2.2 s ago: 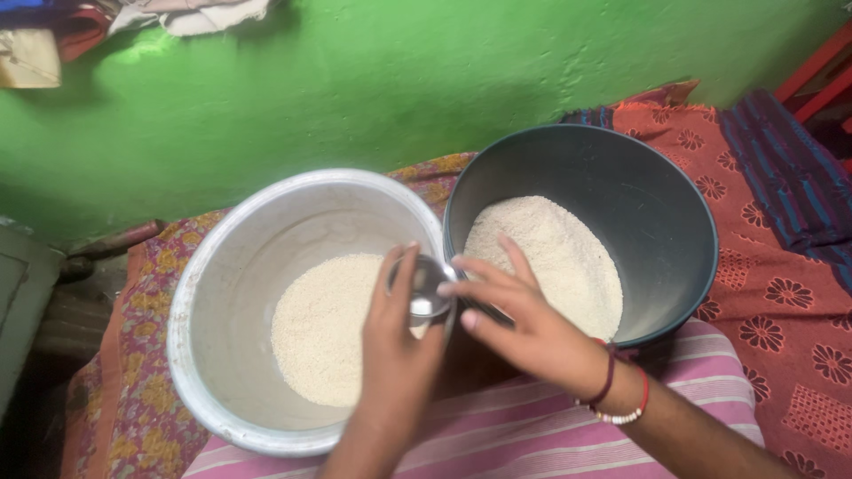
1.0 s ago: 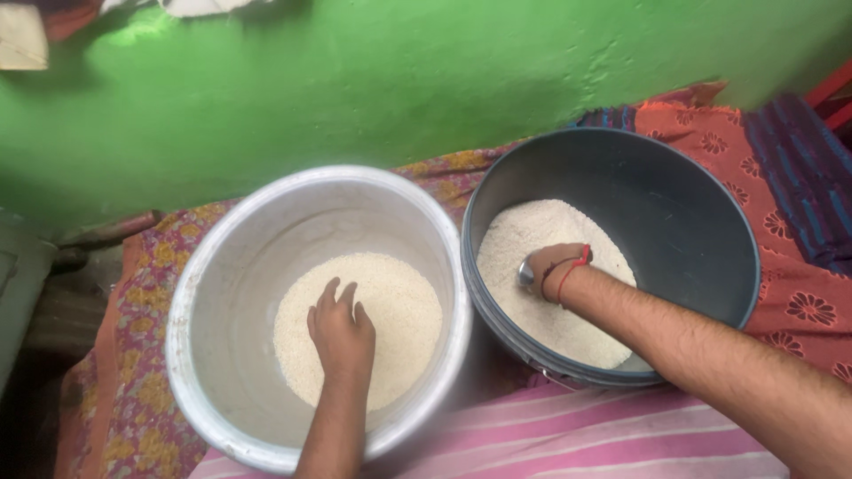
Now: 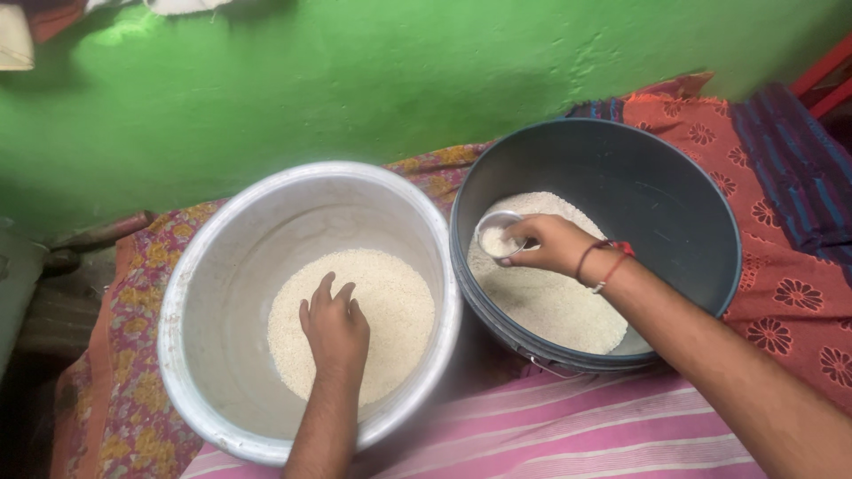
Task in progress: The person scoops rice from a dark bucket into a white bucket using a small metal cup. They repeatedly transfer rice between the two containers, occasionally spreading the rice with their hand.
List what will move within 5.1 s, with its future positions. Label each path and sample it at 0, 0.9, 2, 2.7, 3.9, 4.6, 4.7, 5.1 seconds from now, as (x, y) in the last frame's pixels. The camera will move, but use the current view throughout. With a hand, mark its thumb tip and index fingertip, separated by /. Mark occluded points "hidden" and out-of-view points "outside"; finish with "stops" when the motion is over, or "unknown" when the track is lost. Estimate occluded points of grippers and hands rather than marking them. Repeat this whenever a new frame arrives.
small steel cup: (501, 236) (468, 282) (302, 332) (362, 308) (545, 255) (505, 263) (496, 263) (491, 248)
left hand: (350, 307)/(349, 288) (478, 325)/(469, 233) (326, 350)/(330, 336) (363, 319)/(372, 269) (349, 312)/(353, 291) (360, 316)/(363, 302) stops
right hand: (509, 264)/(506, 242) (475, 324)/(454, 276) (578, 197)/(550, 209) (534, 240)/(522, 226) (556, 264)/(562, 257) (496, 278)/(510, 266) (489, 280)/(500, 266) (498, 271)/(505, 253)

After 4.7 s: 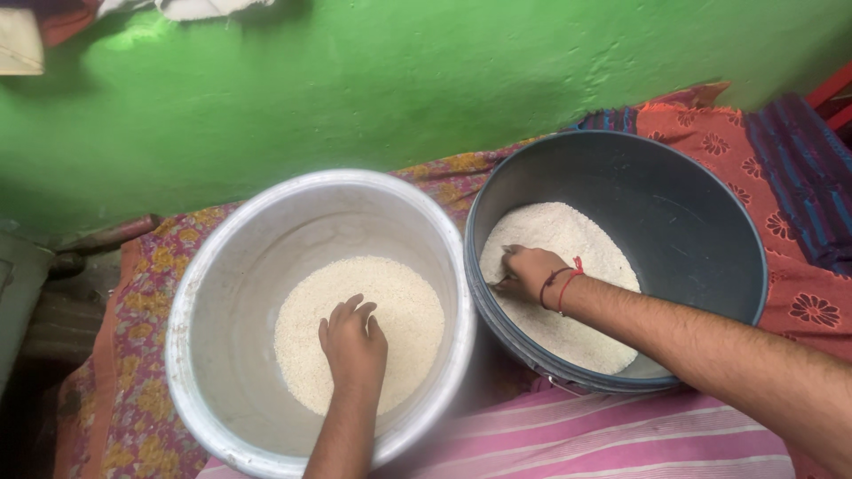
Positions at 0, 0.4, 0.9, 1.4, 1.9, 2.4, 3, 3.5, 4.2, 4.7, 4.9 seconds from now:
small steel cup: (507, 270) (503, 255) (580, 246) (535, 278) (396, 315) (333, 318) hidden hidden (503, 306) (553, 242) (574, 253)
left hand: (369, 322)/(372, 309) (371, 322)/(373, 307) (373, 316)/(376, 300) (529, 344)/(515, 262) (413, 334)/(418, 296) (330, 355)/(345, 341) (334, 352)/(338, 337) (325, 349)/(356, 306) (506, 347)/(493, 265) (435, 305)/(427, 262) (362, 325)/(379, 307)
right hand: (499, 287)/(511, 274) (510, 279)/(517, 261) (573, 274)/(564, 242) (534, 319)/(522, 269) (550, 257)/(520, 253) (625, 193)/(581, 208) (622, 196)/(581, 211) (598, 210)/(578, 213) (513, 354)/(490, 300) (537, 283)/(547, 244) (565, 280)/(590, 262)

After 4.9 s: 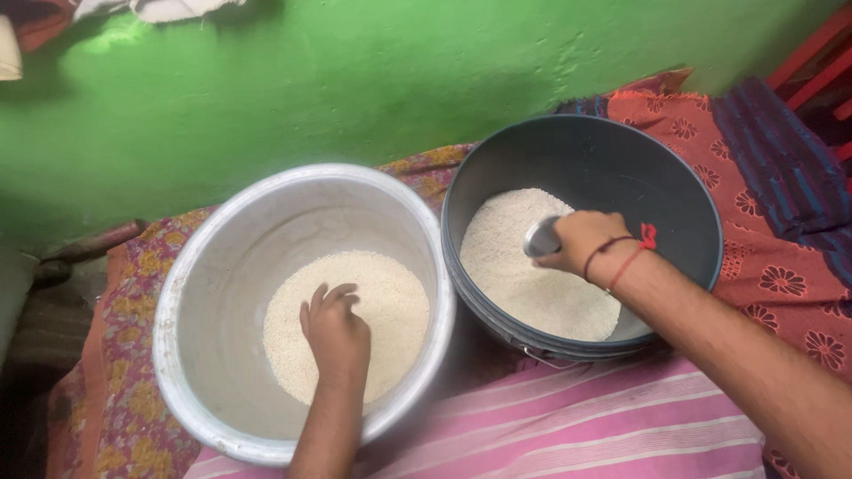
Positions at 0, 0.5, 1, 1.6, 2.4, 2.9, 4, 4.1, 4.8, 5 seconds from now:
small steel cup: (543, 238) hidden hidden (493, 281) (518, 236) (525, 238) (326, 324) (320, 330) hidden hidden
left hand: (343, 319)/(358, 301) (354, 312)/(359, 299) (356, 315)/(359, 302) (355, 316)/(358, 304) (353, 310)/(358, 297) (407, 290)/(399, 249) (337, 342)/(346, 313) (323, 351)/(335, 328) (308, 353)/(323, 342) (309, 353)/(325, 342)
right hand: (536, 264)/(559, 245) (590, 283)/(602, 276) (560, 288)/(556, 283) (503, 316)/(505, 298) (515, 267)/(517, 236) (516, 271)/(524, 238) (532, 215)/(517, 210) (543, 207)/(528, 208) (575, 188)/(544, 203) (574, 188)/(543, 204)

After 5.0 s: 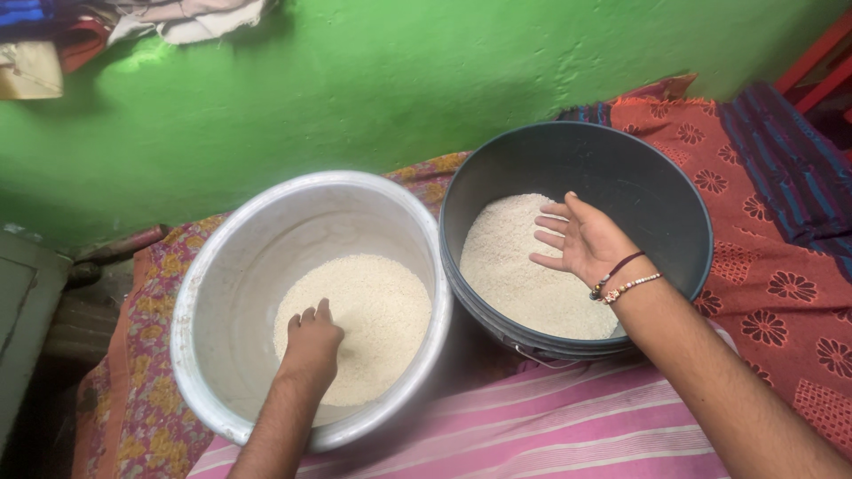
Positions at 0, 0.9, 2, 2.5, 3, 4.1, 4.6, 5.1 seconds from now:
small steel cup: hidden hidden (522, 224) (528, 283) (515, 290) (517, 243) (518, 231) (457, 285)
left hand: (314, 353)/(330, 343) (317, 342)/(352, 306) (430, 289)/(402, 236) (360, 322)/(346, 293) (372, 327)/(355, 296) (369, 326)/(356, 299) (380, 309)/(366, 269) (472, 322)/(449, 235)
right hand: (571, 195)/(543, 210) (559, 201)/(542, 210) (509, 258)/(513, 227) (534, 302)/(545, 286) (515, 304)/(520, 296) (520, 271)/(524, 250) (516, 265)/(512, 237) (468, 328)/(445, 288)

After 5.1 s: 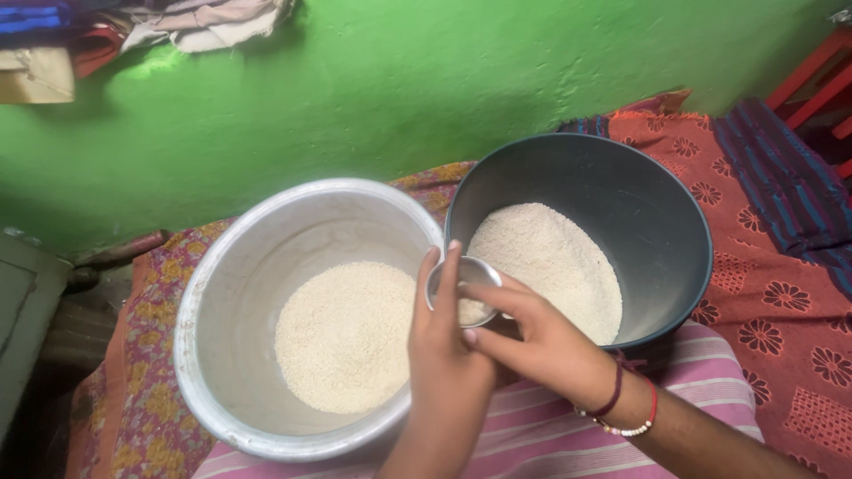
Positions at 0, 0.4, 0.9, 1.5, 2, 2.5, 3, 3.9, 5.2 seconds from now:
small steel cup: (465, 293) (355, 318) (329, 330) (302, 341) (342, 323) (454, 310) (531, 257) (517, 315) (508, 256)
left hand: (479, 329)/(458, 243) (367, 337)/(374, 305) (325, 370)/(340, 359) (325, 362)/(332, 345) (351, 339)/(347, 299) (469, 347)/(447, 269) (367, 312)/(346, 273) (358, 330)/(333, 300) (345, 327)/(335, 301)
right hand: (475, 335)/(451, 296) (528, 240)/(515, 228) (575, 207)/(548, 219) (576, 208)/(551, 219) (532, 245)/(522, 231) (462, 359)/(437, 319) (529, 284)/(546, 271) (520, 322)/(525, 312) (512, 280)/(515, 257)

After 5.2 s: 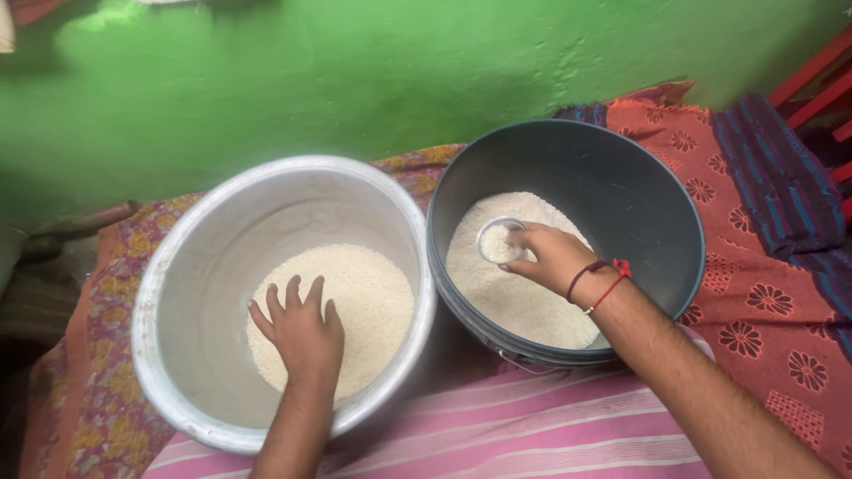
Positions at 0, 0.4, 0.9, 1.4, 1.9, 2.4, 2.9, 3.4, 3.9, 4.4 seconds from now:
small steel cup: (502, 242) (495, 228) (453, 257) (321, 277) (317, 284) (314, 290) (311, 295) (439, 271) (521, 214) (532, 283)
left hand: (328, 308)/(319, 281) (378, 288)/(368, 246) (452, 311)/(454, 212) (337, 299)/(341, 264) (294, 347)/(304, 333) (294, 350)/(299, 331) (302, 334)/(333, 285) (451, 314)/(434, 227) (353, 287)/(328, 241) (329, 305)/(317, 277)
right hand: (504, 268)/(508, 244) (496, 261)/(493, 230) (469, 300)/(461, 261) (505, 226)/(501, 219) (516, 232)/(517, 228) (606, 155)/(546, 174) (588, 159)/(547, 176) (470, 309)/(444, 282) (511, 245)/(520, 222) (532, 298)/(540, 287)

